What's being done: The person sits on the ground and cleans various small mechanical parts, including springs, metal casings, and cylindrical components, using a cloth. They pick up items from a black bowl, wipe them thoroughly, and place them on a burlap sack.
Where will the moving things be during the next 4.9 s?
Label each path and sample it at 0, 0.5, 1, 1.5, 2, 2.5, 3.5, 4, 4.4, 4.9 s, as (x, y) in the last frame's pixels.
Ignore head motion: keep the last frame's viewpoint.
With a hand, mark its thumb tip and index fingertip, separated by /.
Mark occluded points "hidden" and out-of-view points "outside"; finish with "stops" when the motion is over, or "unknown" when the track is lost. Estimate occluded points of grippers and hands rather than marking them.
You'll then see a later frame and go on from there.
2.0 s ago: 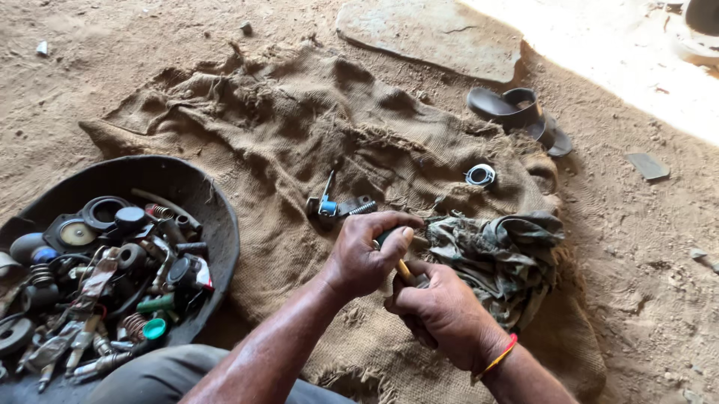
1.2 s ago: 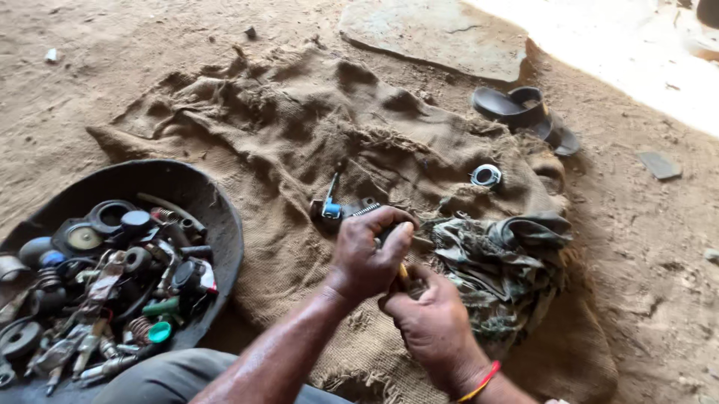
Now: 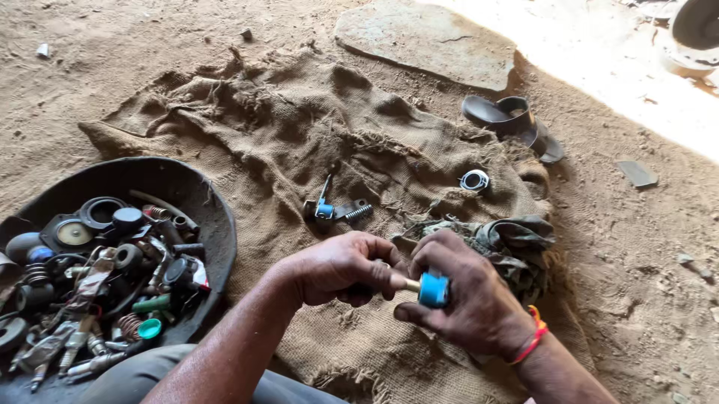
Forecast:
metal valve body with brass stem: (393, 282) (393, 264) (397, 278) (386, 279) (399, 285) (400, 275) (411, 278) (410, 285) (379, 260) (343, 231)
small blue solenoid coil: (434, 290) (433, 265) (430, 285) (414, 276) (421, 293) (430, 281) (444, 287) (447, 292) (439, 284) (359, 245)
left hand: (398, 275)/(401, 275) (392, 269)/(390, 254) (409, 288)/(395, 286) (410, 298)/(417, 282) (416, 298)/(410, 275) (413, 285)/(407, 278) (422, 290)/(419, 276) (430, 295)/(425, 286) (423, 293)/(426, 278) (334, 228)/(337, 227)
right hand: (402, 308)/(419, 274) (402, 269)/(414, 264) (405, 297)/(418, 277) (397, 305)/(399, 269) (394, 309)/(426, 274) (401, 283)/(415, 283) (415, 285)/(426, 290) (415, 286)/(426, 288) (410, 286)/(420, 290) (395, 222)/(390, 223)

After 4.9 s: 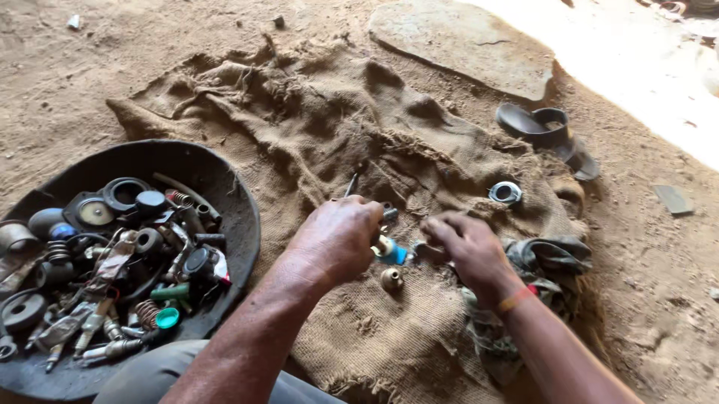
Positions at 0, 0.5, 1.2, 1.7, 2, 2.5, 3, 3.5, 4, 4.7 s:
metal valve body with brass stem: (379, 238) (345, 210) (363, 202) (378, 212) (381, 212) (381, 213) (396, 213) (401, 219) (402, 215) (414, 219)
small blue solenoid coil: (394, 254) (360, 221) (379, 230) (399, 243) (395, 247) (392, 245) (412, 250) (410, 251) (426, 251) (281, 290)
flat metal strip tool: (388, 209) (406, 199) (433, 185) (464, 159) (451, 172) (431, 192) (484, 158) (529, 97) (689, 42) (440, 247)
small steel coil spring: (390, 214) (376, 221) (387, 237) stops
left hand: (370, 234)/(373, 233) (341, 216)/(337, 208) (380, 213)/(372, 202) (396, 229)/(383, 205) (400, 226)/(397, 218) (399, 229)/(398, 209) (418, 232)/(412, 208) (410, 241)/(405, 218) (419, 240)/(417, 200) (433, 243)/(429, 212)
right hand: (430, 232)/(423, 232) (382, 214)/(378, 205) (440, 203)/(434, 195) (453, 196)/(440, 200) (431, 219)/(425, 229) (444, 204)/(437, 220) (465, 205)/(459, 217) (483, 182)/(477, 192) (556, 145)/(543, 152) (462, 236)/(461, 238)

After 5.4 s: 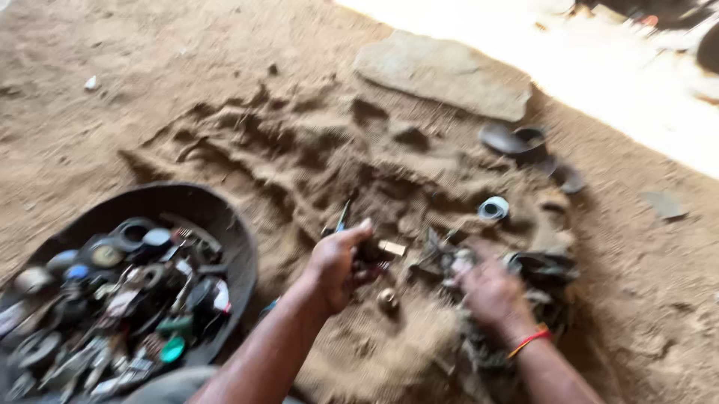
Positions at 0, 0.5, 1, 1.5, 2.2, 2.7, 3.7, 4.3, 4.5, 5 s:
metal valve body with brass stem: (373, 248) (404, 264) (421, 264) (295, 159) (356, 202) (381, 230) (413, 272) (415, 244) (401, 246) (403, 253)
small blue solenoid coil: (270, 309) (270, 309) (270, 309) (270, 309) (335, 271) (351, 257) (381, 232) stops
dirty green-grey rag: (530, 290) (530, 290) (530, 290) (530, 290) (530, 290) (494, 295) (436, 311) (493, 312) (500, 301) (485, 302)
left hand: (367, 221)/(374, 237) (401, 240)/(400, 256) (408, 248)/(409, 267) (263, 143)/(287, 162) (343, 178)/(352, 208) (376, 205)/(379, 240) (410, 245)/(409, 280) (397, 239)/(414, 235) (380, 230)/(403, 240) (381, 236)/(422, 262)
right hand: (463, 266)/(470, 241) (425, 269)/(442, 287) (475, 246)/(452, 272) (417, 287)/(414, 278) (321, 275)/(328, 263) (495, 304)/(495, 295) (423, 280)/(426, 285) (523, 242)/(531, 240) (541, 244)/(542, 237) (505, 245)/(499, 235)

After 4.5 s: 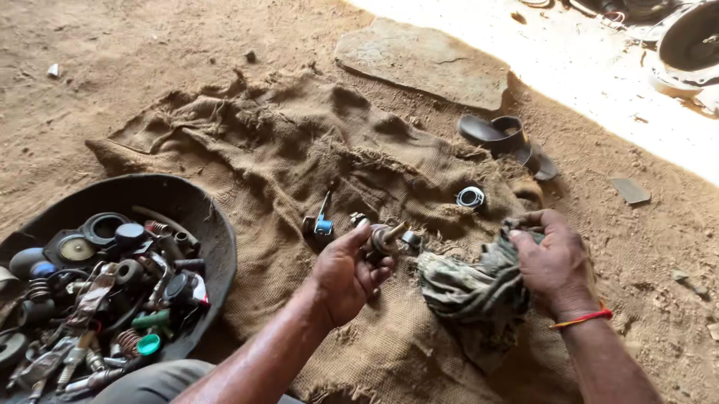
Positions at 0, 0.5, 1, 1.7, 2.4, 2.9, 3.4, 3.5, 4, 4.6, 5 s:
metal valve body with brass stem: (382, 239) (383, 246) (403, 264) (401, 273) (396, 267) (394, 269) (412, 263) (407, 260) (401, 256) (398, 281) (396, 271)
dirty green-grey rag: (477, 292) (464, 292) (427, 310) (464, 292) (412, 305) (415, 301) (454, 297) (459, 296) (453, 298) (418, 309) (411, 314)
left hand: (361, 224)/(384, 233) (362, 230)/(403, 255) (399, 250)/(414, 271) (389, 237)/(415, 289) (391, 238)/(389, 276) (395, 236)/(401, 258) (409, 272)/(410, 246) (404, 265)/(402, 238) (399, 250)/(405, 234) (395, 263)/(409, 249) (394, 269)/(397, 252)
right hand: (517, 236)/(518, 229) (482, 237)/(477, 228) (407, 271)/(403, 248) (488, 224)/(473, 228) (409, 267)/(402, 270) (415, 262)/(416, 254) (481, 231)/(472, 236) (503, 224)/(495, 225) (473, 234)/(467, 229) (419, 264)/(406, 253) (411, 271)/(406, 279)

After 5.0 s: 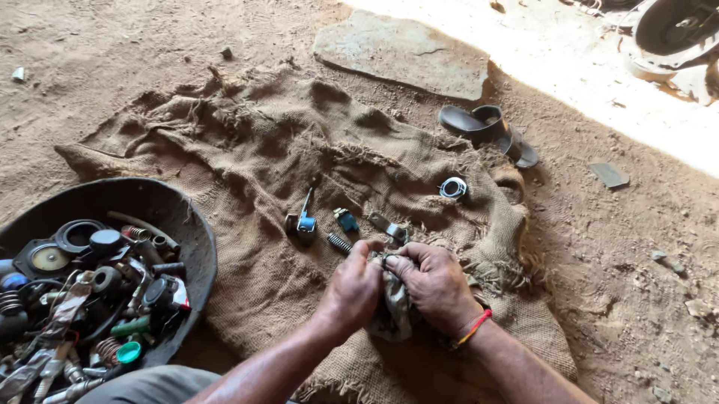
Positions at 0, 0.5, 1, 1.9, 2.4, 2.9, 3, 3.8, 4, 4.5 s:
metal valve body with brass stem: (377, 260) (375, 263) (370, 284) (360, 324) (360, 324) (360, 324) (360, 324) (360, 324) (360, 324) (354, 332)
blue solenoid coil with bracket: (304, 224) (304, 224) (304, 224) (309, 225) (363, 223) (402, 231) (393, 233) (383, 232) (358, 220) (350, 228)
dirty green-grey rag: (395, 303) (392, 295) (454, 274) (484, 267) (449, 292) (469, 269) stops
left hand: (378, 259)/(381, 242) (371, 246)/(368, 229) (347, 233)/(351, 231) (302, 247)/(306, 209) (343, 227)/(339, 188) (373, 217)/(386, 223) (368, 217)/(378, 234) (356, 210)/(367, 228) (340, 211)/(345, 213) (354, 233)/(348, 227)
right hand: (394, 260)/(390, 269) (397, 252)/(384, 254) (529, 186)/(522, 191) (582, 190)/(577, 187) (433, 234)/(432, 224) (410, 240)/(393, 236) (401, 244)/(388, 240) (408, 236)/(398, 226) (394, 263)/(388, 252) (359, 347)/(361, 332)

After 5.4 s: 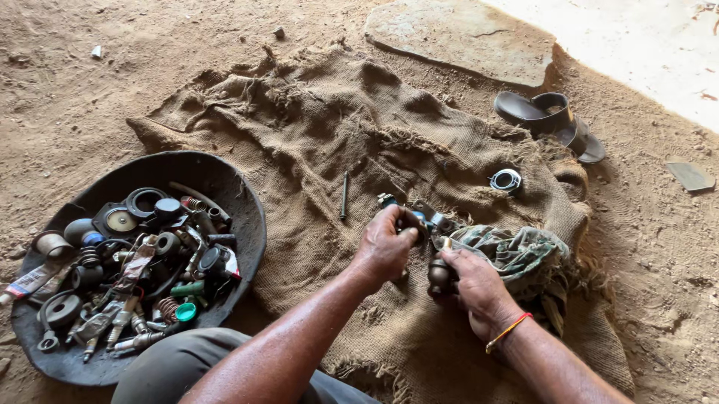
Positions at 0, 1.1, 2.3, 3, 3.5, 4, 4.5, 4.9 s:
metal valve body with brass stem: (440, 273) (442, 274) (463, 271) (462, 241) (460, 236) hidden hidden hidden
blue solenoid coil with bracket: (415, 221) (433, 230) (454, 231) (428, 221) (423, 230) (421, 248) (440, 231) (421, 237)
left hand: (414, 231)/(414, 227) (434, 226)/(429, 220) (446, 235)/(438, 224) (402, 205)/(410, 231) (404, 205)/(415, 227) (409, 223)/(413, 248) (429, 218)/(412, 224) (407, 205)/(408, 231)
right hand: (446, 249)/(438, 258) (440, 242)/(435, 252) (462, 226)/(444, 248) (428, 240)/(439, 255) (441, 246)/(455, 195) (423, 272)/(437, 240) (454, 225)/(426, 246) (423, 258)/(433, 236)

